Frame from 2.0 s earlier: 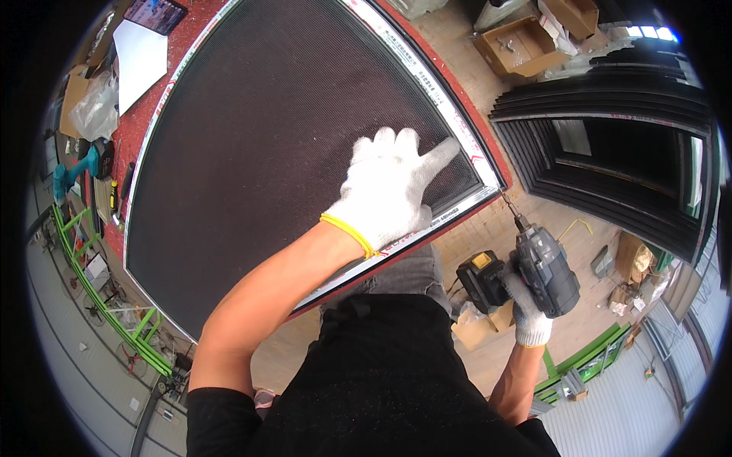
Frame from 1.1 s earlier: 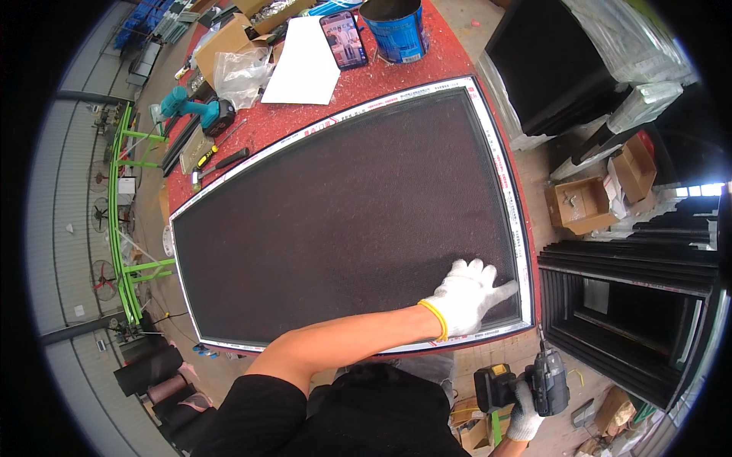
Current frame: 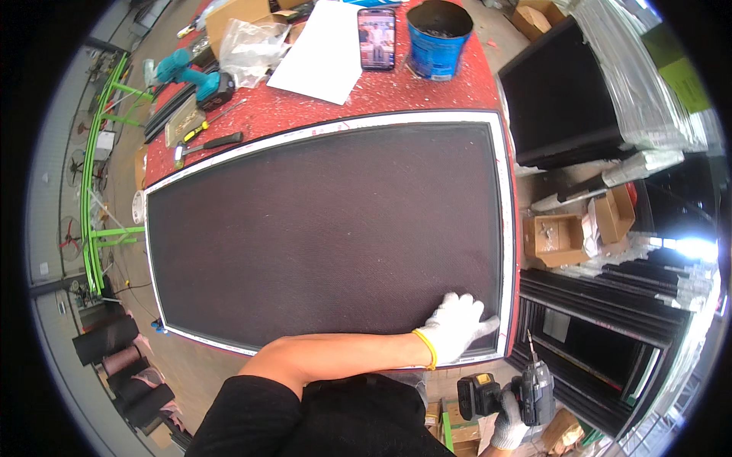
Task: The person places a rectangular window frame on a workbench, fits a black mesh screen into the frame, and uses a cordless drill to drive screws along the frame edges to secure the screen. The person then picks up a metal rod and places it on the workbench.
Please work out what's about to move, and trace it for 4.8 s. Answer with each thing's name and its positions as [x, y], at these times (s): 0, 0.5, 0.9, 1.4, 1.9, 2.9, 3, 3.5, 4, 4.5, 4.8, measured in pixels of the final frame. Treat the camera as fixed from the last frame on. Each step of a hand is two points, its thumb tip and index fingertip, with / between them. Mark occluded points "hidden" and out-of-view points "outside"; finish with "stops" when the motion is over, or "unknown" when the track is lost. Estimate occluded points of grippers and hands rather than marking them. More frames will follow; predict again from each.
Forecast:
black and grey cordless drill: [534, 393] [528, 394] [523, 396] [515, 401] [506, 407] [496, 394] [496, 393] [490, 389] [492, 393] [492, 392] [497, 384]
small brass screw: [530, 334] [523, 335] [518, 340] [513, 344] [503, 349] [478, 347] stops
left hand: [470, 332]/[494, 318] [465, 333]/[492, 319] [463, 335]/[492, 317] [462, 342]/[489, 316] [448, 341]/[486, 311] [459, 341]/[488, 314] stops
right hand: [505, 392]/[524, 377] [497, 394]/[514, 381] [494, 398]/[511, 383] [489, 400]/[501, 388] [480, 409]/[493, 400] [475, 407]/[488, 389] [475, 407]/[488, 389] [480, 402]/[492, 396] [487, 403]/[502, 391] [490, 403]/[503, 390] [502, 393]/[510, 376]

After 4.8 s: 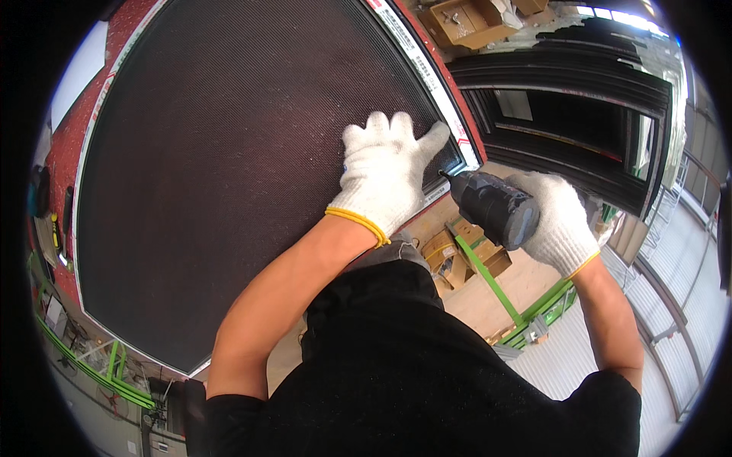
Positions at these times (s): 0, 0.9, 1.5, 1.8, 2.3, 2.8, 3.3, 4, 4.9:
black and grey cordless drill: [495, 209] [489, 238] [438, 244] [418, 272] [341, 357] [318, 325] [291, 337] [240, 365] [249, 359]
small brass screw: hidden hidden hidden hidden hidden hidden [238, 311] [214, 340] [219, 341]
left hand: [414, 181]/[438, 126] [344, 176]/[362, 164] [287, 241]/[294, 230] [260, 277]/[268, 267] [248, 354]/[262, 347] [244, 368]/[248, 356] [174, 349]/[173, 347] [177, 346]/[177, 343] [175, 342]/[177, 346]
right hand: [508, 219]/[506, 193] [488, 255]/[484, 230] [433, 260]/[424, 247] [402, 291]/[397, 278] [330, 359]/[317, 355] [325, 333]/[305, 325] [301, 340]/[283, 333] [253, 373]/[241, 365] [254, 370]/[248, 359]

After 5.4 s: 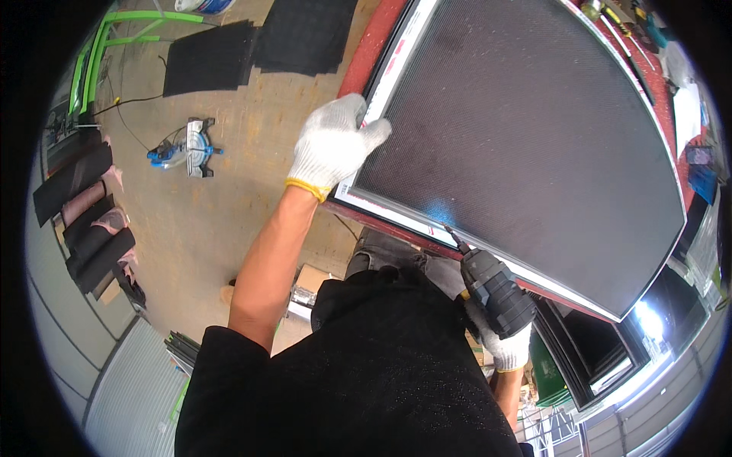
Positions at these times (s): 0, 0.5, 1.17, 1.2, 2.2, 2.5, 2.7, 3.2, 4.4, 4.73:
black and grey cordless drill: [498, 292] [489, 280] [490, 276] [490, 276] [493, 275] [491, 279] [492, 280] [487, 268] [543, 273] [523, 284]
small brass screw: [445, 226] [431, 215] [432, 213] [433, 212] [434, 216] [435, 217] [437, 217] [435, 212] [424, 211] [424, 211]
left hand: [386, 127]/[359, 123] [388, 118]/[362, 112] [388, 120]/[363, 111] [388, 120]/[363, 111] [387, 129]/[379, 117] [389, 127]/[383, 117] [392, 124]/[382, 119] [404, 121]/[379, 111] [386, 163]/[371, 123] [395, 188]/[406, 171]
right hand: [470, 306]/[476, 288] [461, 298]/[473, 281] [462, 300]/[475, 279] [463, 300]/[475, 278] [484, 300]/[493, 276] [478, 301]/[500, 270] [484, 302]/[503, 268] [493, 297]/[502, 252] [525, 305]/[534, 280] [506, 303]/[509, 282]

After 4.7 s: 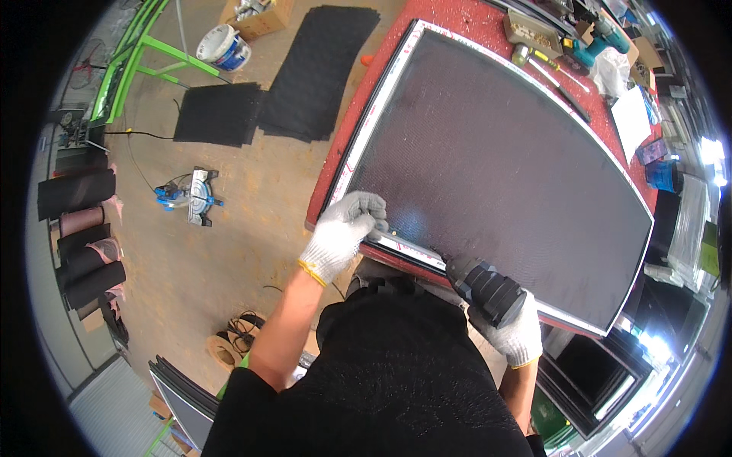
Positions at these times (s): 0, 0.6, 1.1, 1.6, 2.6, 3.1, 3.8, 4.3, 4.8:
black and grey cordless drill: [486, 290] [519, 276] [524, 265] [518, 267] [528, 255] [507, 181] [450, 162] [446, 164] [448, 170]
small brass screw: hidden hidden hidden [438, 221] [456, 212] [420, 153] [380, 158] stops
left hand: [371, 219]/[379, 206] [422, 236]/[432, 238] [433, 222]/[435, 222] [421, 197]/[429, 218] [443, 206]/[449, 208] [388, 171]/[353, 170] stops
right hand: [473, 311]/[472, 289] [500, 294]/[506, 287] [501, 284]/[509, 277] [495, 289]/[504, 277] [503, 279]/[503, 255] [498, 200]/[496, 172] [460, 172]/[438, 137] [458, 174]/[437, 140] [459, 160]/[439, 140]

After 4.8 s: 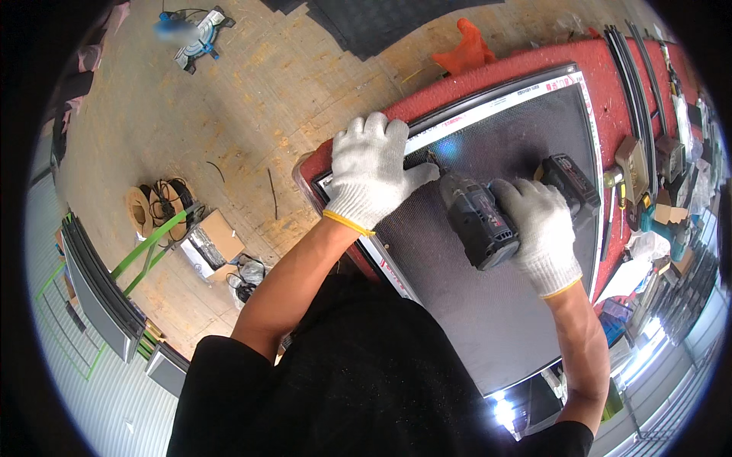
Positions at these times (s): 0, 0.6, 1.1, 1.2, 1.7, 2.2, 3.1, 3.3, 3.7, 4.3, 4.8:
black and grey cordless drill: [484, 221] [482, 219] [487, 209] [488, 208] [479, 219] [487, 218] [514, 298] [489, 346] [459, 353] [454, 359] [447, 358]
left hand: [427, 170]/[397, 142] [428, 168]/[398, 140] [428, 165]/[399, 139] [427, 165]/[400, 139] [424, 159]/[402, 136] [430, 160]/[403, 133] [402, 161]/[380, 127] [362, 157]/[373, 143] [406, 228]/[415, 221] [441, 306]/[452, 292] [455, 296]/[452, 300]
right hand: [500, 222]/[499, 188] [499, 204]/[501, 187] [501, 190]/[506, 176] [503, 193]/[509, 170] [494, 203]/[502, 180] [495, 207]/[509, 184] [518, 316]/[538, 268] [475, 357]/[489, 340] [435, 353]/[446, 348] [427, 358]/[443, 352] [419, 360]/[439, 348]

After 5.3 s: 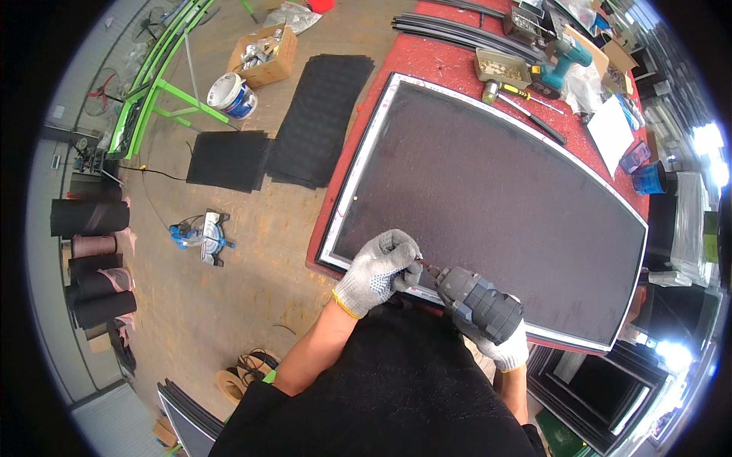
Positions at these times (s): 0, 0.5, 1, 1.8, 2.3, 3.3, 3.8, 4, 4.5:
black and grey cordless drill: [479, 304] [525, 239] [513, 146] [490, 136] [487, 126] [504, 96] [498, 262] [490, 281] [485, 310]
small brass screw: [419, 260] [462, 173] [460, 103] [444, 102] stops
left hand: [411, 244]/[413, 252] [431, 156]/[427, 143] [446, 132]/[435, 93] [448, 125]/[437, 94] [450, 123]/[437, 106] [416, 168]/[411, 151] [384, 234]/[390, 224] [389, 242]/[398, 238] [416, 245]/[418, 258]
right hand: [456, 321]/[463, 304] [500, 256]/[505, 238] [504, 160]/[511, 141] [488, 147]/[495, 126] [496, 133]/[494, 117] [524, 109]/[515, 71] [488, 289]/[491, 266] [478, 299]/[478, 282] [470, 325]/[473, 312]

